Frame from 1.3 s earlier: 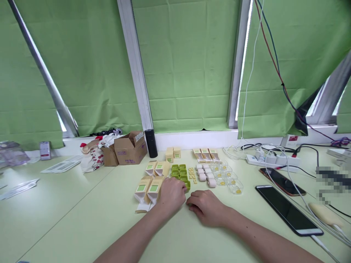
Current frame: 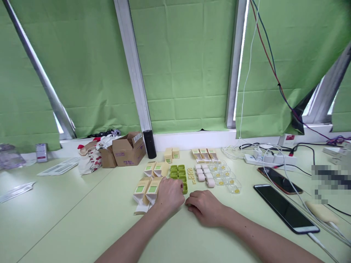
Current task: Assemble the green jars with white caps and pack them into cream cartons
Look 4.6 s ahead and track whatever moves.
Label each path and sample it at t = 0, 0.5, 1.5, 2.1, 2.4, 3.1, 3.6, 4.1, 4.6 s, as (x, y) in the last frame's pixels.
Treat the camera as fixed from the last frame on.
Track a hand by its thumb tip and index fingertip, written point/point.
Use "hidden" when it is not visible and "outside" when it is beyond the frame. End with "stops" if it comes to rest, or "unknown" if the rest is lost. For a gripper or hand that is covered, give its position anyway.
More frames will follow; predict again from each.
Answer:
cream carton with green label: (175, 154) (175, 154) (179, 155) (187, 150) (193, 176) (196, 196) stops
left hand: (179, 192)/(181, 193) (170, 165)/(170, 165) (179, 155)/(177, 150) (187, 152)/(187, 145) (191, 178)/(192, 169) (189, 193)/(191, 183) (185, 192)/(190, 185) (188, 197)/(189, 183) (197, 206)/(189, 191)
right hand: (193, 208)/(189, 210) (193, 208)/(190, 210) (192, 208)/(192, 211) (196, 204)/(193, 207) (208, 178)/(206, 181) (204, 198)/(197, 185) (208, 191)/(197, 182) (208, 184)/(199, 177) (209, 182)/(201, 177)

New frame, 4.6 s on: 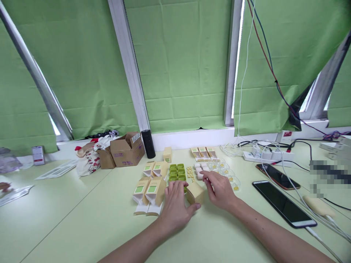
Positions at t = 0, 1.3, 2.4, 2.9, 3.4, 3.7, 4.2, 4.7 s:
cream carton with green label: (195, 193) (188, 184) (190, 185) (190, 185) (191, 186) (191, 187) (189, 185) (187, 184)
left hand: (197, 204)/(189, 189) (186, 193)/(194, 187) (187, 193)/(193, 188) (186, 194)/(192, 187) (186, 195)/(190, 183) (185, 196)/(190, 185) (186, 193)/(187, 175) (186, 192)/(186, 175)
right hand: (208, 180)/(200, 176) (200, 193)/(196, 181) (200, 196)/(195, 181) (202, 195)/(197, 181) (205, 183)/(203, 173) (208, 179)/(206, 171) (211, 182)/(199, 176) (205, 189)/(199, 191)

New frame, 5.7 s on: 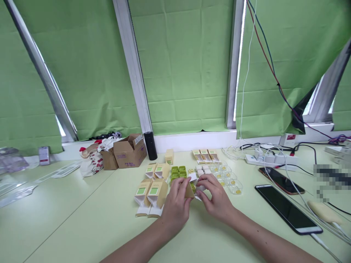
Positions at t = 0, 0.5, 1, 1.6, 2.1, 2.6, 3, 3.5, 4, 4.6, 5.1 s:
cream carton with green label: (189, 188) (190, 188) (190, 186) (187, 181) (181, 178) (180, 176) (182, 177) (184, 178) (183, 179) (186, 172) (189, 165)
green jar lid with white insert: (193, 188) (195, 188) (202, 186) (203, 192) (208, 205) (205, 186) (201, 191) (201, 193) stops
clear jar base: hidden hidden hidden (194, 179) (200, 200) stops
left hand: (188, 196)/(190, 178) (186, 195)/(192, 179) (184, 192)/(190, 176) (180, 187)/(187, 172) (179, 184)/(179, 168) (180, 177)/(173, 166) (177, 177)/(175, 169) (177, 177)/(176, 172) (178, 178)/(179, 174) (180, 169)/(180, 167) (189, 176)/(184, 163)
right hand: (200, 191)/(196, 189) (197, 184)/(199, 190) (205, 179)/(206, 184) (201, 182)/(206, 185) (211, 200)/(208, 203) (205, 180)/(205, 183) (203, 185)/(202, 188) (203, 189)/(201, 191) (201, 190)/(198, 187) (189, 176)/(188, 173) (192, 168)/(190, 169)

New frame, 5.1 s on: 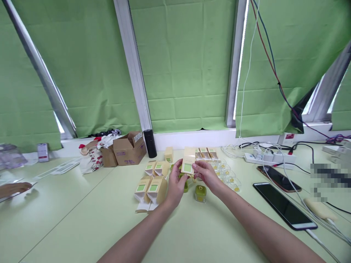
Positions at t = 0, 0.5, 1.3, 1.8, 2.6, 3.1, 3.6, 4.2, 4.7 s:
cream carton with green label: (188, 163) (187, 166) (186, 167) (188, 166) (188, 168) (188, 166) (188, 167) (187, 166) (189, 171)
left hand: (188, 173)/(184, 161) (188, 176)/(183, 165) (187, 177)/(183, 165) (189, 175)/(184, 164) (187, 189)/(183, 162) (187, 175)/(182, 165) (182, 173)/(182, 165) (188, 175)/(182, 167) (183, 169)/(180, 168)

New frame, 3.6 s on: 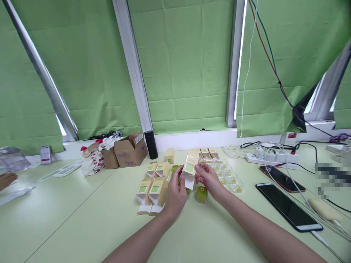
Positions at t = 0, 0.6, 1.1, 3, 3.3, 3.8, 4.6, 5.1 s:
cream carton with green label: (190, 168) (189, 167) (191, 172) (192, 170) (191, 168) (197, 174) (181, 153) (190, 156)
left hand: (183, 174)/(184, 166) (190, 176)/(184, 168) (184, 170)/(181, 169) (181, 170)/(184, 174) (185, 172)/(183, 176) (181, 175)/(189, 176) (179, 151)/(177, 155) (187, 152)/(183, 152)
right hand: (195, 166)/(197, 167) (194, 167)/(197, 166) (192, 170)/(191, 165) (195, 168)/(194, 168) (193, 168)/(192, 165) (200, 180)/(199, 171) (205, 179)/(203, 176) (206, 177)/(205, 174)

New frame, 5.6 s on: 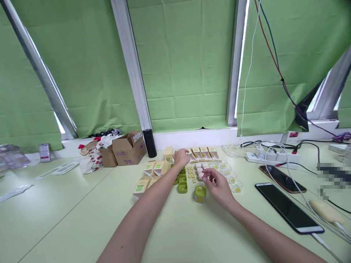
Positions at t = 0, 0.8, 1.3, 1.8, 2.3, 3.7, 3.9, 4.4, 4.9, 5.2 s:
green jar lid with white insert: (200, 191) (195, 192) (191, 180) (194, 181) (194, 182) (192, 181) (192, 182) (193, 186) (185, 176) (181, 175)
clear jar base: (200, 198) (195, 199) (193, 187) (196, 187) (196, 187) (196, 185) (196, 185) (197, 188) (195, 186) (195, 184)
left hand: (189, 155)/(189, 153) (192, 200)/(198, 189) (191, 185)/(190, 177) (187, 180)/(191, 175) (189, 183)/(192, 176) (188, 179)/(190, 177) (187, 180)/(189, 181) (188, 184)/(191, 187) (179, 175)/(180, 177) (177, 171)/(176, 174)
right hand: (204, 178)/(202, 175) (199, 186)/(197, 184) (196, 187)/(195, 181) (201, 181)/(196, 184) (201, 183)/(198, 187) (194, 190)/(197, 178) (194, 191)/(196, 178) (195, 194)/(194, 179) (196, 194)/(196, 179) (202, 192)/(199, 193)

